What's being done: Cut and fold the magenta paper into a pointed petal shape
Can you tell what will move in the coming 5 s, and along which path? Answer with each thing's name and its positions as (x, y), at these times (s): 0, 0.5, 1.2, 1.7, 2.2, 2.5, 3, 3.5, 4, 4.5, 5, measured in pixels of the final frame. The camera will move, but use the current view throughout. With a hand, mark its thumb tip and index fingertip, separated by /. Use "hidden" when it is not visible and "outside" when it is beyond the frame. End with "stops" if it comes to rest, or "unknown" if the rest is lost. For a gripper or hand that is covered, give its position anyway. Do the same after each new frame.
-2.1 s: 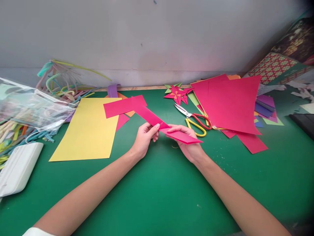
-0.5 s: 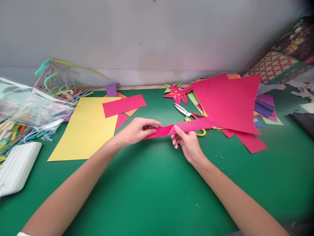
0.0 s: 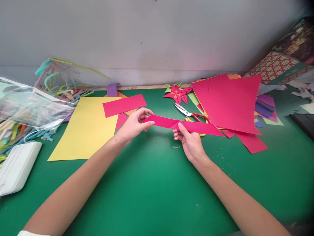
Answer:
folded magenta paper strip: (177, 125) (172, 129) (161, 124) (166, 129) (166, 127) (165, 126) (167, 128) (165, 127) (165, 127) (166, 131) (165, 130)
left hand: (157, 122)/(153, 116) (168, 140)/(168, 122) (161, 121)/(155, 125) (165, 124)/(159, 127) (164, 126)/(161, 128) (159, 121)/(157, 125) (165, 126)/(160, 126) (162, 124)/(160, 132) (163, 125)/(160, 134) (166, 130)/(164, 136) (164, 127)/(164, 136)
right hand: (178, 123)/(176, 128) (174, 127)/(172, 124) (174, 128)/(178, 129) (169, 131)/(166, 135) (173, 128)/(171, 133) (173, 127)/(171, 133) (172, 129)/(171, 133) (174, 129)/(171, 124) (175, 127)/(171, 127) (171, 129)/(172, 131) (171, 133)/(167, 127)

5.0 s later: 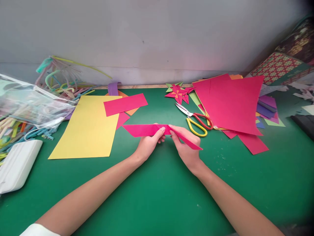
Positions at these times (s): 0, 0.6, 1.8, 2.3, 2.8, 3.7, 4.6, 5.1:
folded magenta paper strip: (166, 130) (166, 134) (163, 132) (166, 132) (163, 132) (163, 130) (174, 132) (170, 137)
left hand: (165, 127)/(165, 135) (165, 128)/(162, 135) (160, 128)/(159, 138) (165, 129)/(164, 134) (161, 128)/(160, 136) (163, 127)/(161, 132) (169, 142)/(173, 136) (157, 117)/(160, 130)
right hand: (172, 133)/(169, 127) (168, 132)/(169, 133) (170, 135)/(165, 130) (171, 134)/(165, 130) (170, 138)/(162, 129) (168, 139)/(160, 127) (176, 130)/(171, 127) (170, 134)/(172, 129)

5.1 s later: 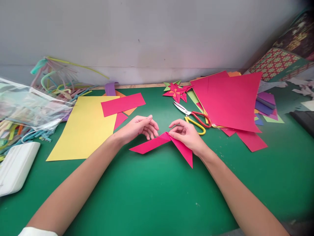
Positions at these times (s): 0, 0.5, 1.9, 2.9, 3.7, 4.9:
folded magenta paper strip: (168, 136) (164, 130) (168, 130) (169, 131) (165, 129) (170, 131)
left hand: (154, 116)/(158, 130) (166, 125)/(161, 131) (167, 128)/(165, 135) (163, 125)/(163, 132) (164, 126)/(164, 132) (169, 133)/(168, 133)
right hand: (168, 133)/(170, 128) (174, 124)/(171, 124) (172, 124)/(169, 132) (171, 126)/(173, 132) (164, 132)/(165, 131) (174, 127)/(175, 125)

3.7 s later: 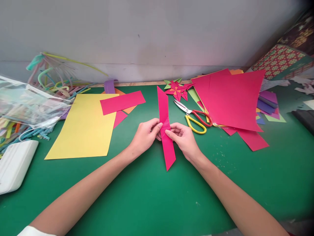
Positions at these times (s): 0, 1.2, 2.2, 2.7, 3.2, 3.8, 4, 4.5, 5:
left hand: (165, 124)/(164, 130) (169, 131)/(168, 132) (172, 132)/(172, 133) (169, 129)/(167, 133) (169, 127)/(169, 133) (167, 127)/(166, 134) (167, 126)/(166, 134) (168, 127)/(167, 133) (172, 129)/(170, 134)
right hand: (165, 131)/(165, 130) (175, 125)/(175, 123) (176, 125)/(178, 115) (176, 122)/(175, 127) (175, 123)/(174, 125) (175, 122)/(171, 129) (174, 123)/(171, 128) (175, 123)/(172, 125) (174, 123)/(172, 124)

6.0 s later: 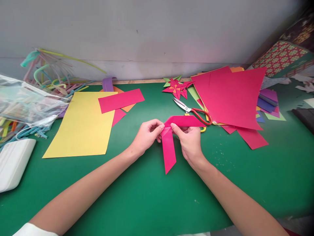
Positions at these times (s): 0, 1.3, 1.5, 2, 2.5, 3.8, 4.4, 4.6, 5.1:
folded magenta paper strip: (167, 127) (168, 128) (167, 128) (167, 129) (165, 131) (166, 130) (166, 128) (166, 128) (163, 136)
left hand: (168, 125)/(166, 130) (167, 127)/(164, 133) (167, 128)/(164, 132) (168, 129)/(163, 134) (166, 127)/(162, 133) (165, 126)/(161, 133) (164, 129)/(157, 137) (165, 128)/(156, 136) (169, 129)/(160, 142)
right hand: (172, 123)/(172, 122) (170, 125)/(170, 127) (171, 125)/(171, 127) (168, 128)/(168, 127) (164, 131)/(163, 129) (164, 131)/(163, 131) (165, 130)/(164, 130) (165, 129)/(164, 131) (161, 138)/(161, 136)

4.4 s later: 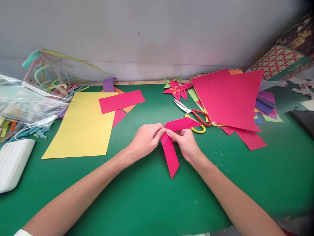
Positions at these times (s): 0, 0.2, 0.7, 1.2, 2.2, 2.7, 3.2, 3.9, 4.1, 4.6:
folded magenta paper strip: (167, 129) (167, 129) (164, 137) (164, 135) (168, 129) (169, 128) (169, 124) (170, 129) (169, 129) (178, 120)
left hand: (165, 130)/(158, 137) (165, 129)/(157, 137) (169, 130)/(161, 143) (168, 127)/(158, 140) (167, 130)/(158, 138) (170, 131)/(165, 137) (160, 127)/(163, 128) (163, 128)/(162, 132) (162, 128)/(159, 131) (150, 107)/(153, 113)
right hand: (166, 131)/(165, 131) (166, 130)/(164, 132) (162, 139)/(161, 137) (162, 138)/(162, 136) (166, 130)/(166, 129) (168, 128)/(167, 129) (175, 130)/(166, 128) (169, 126)/(167, 126) (167, 127)/(171, 131) (179, 119)/(180, 121)

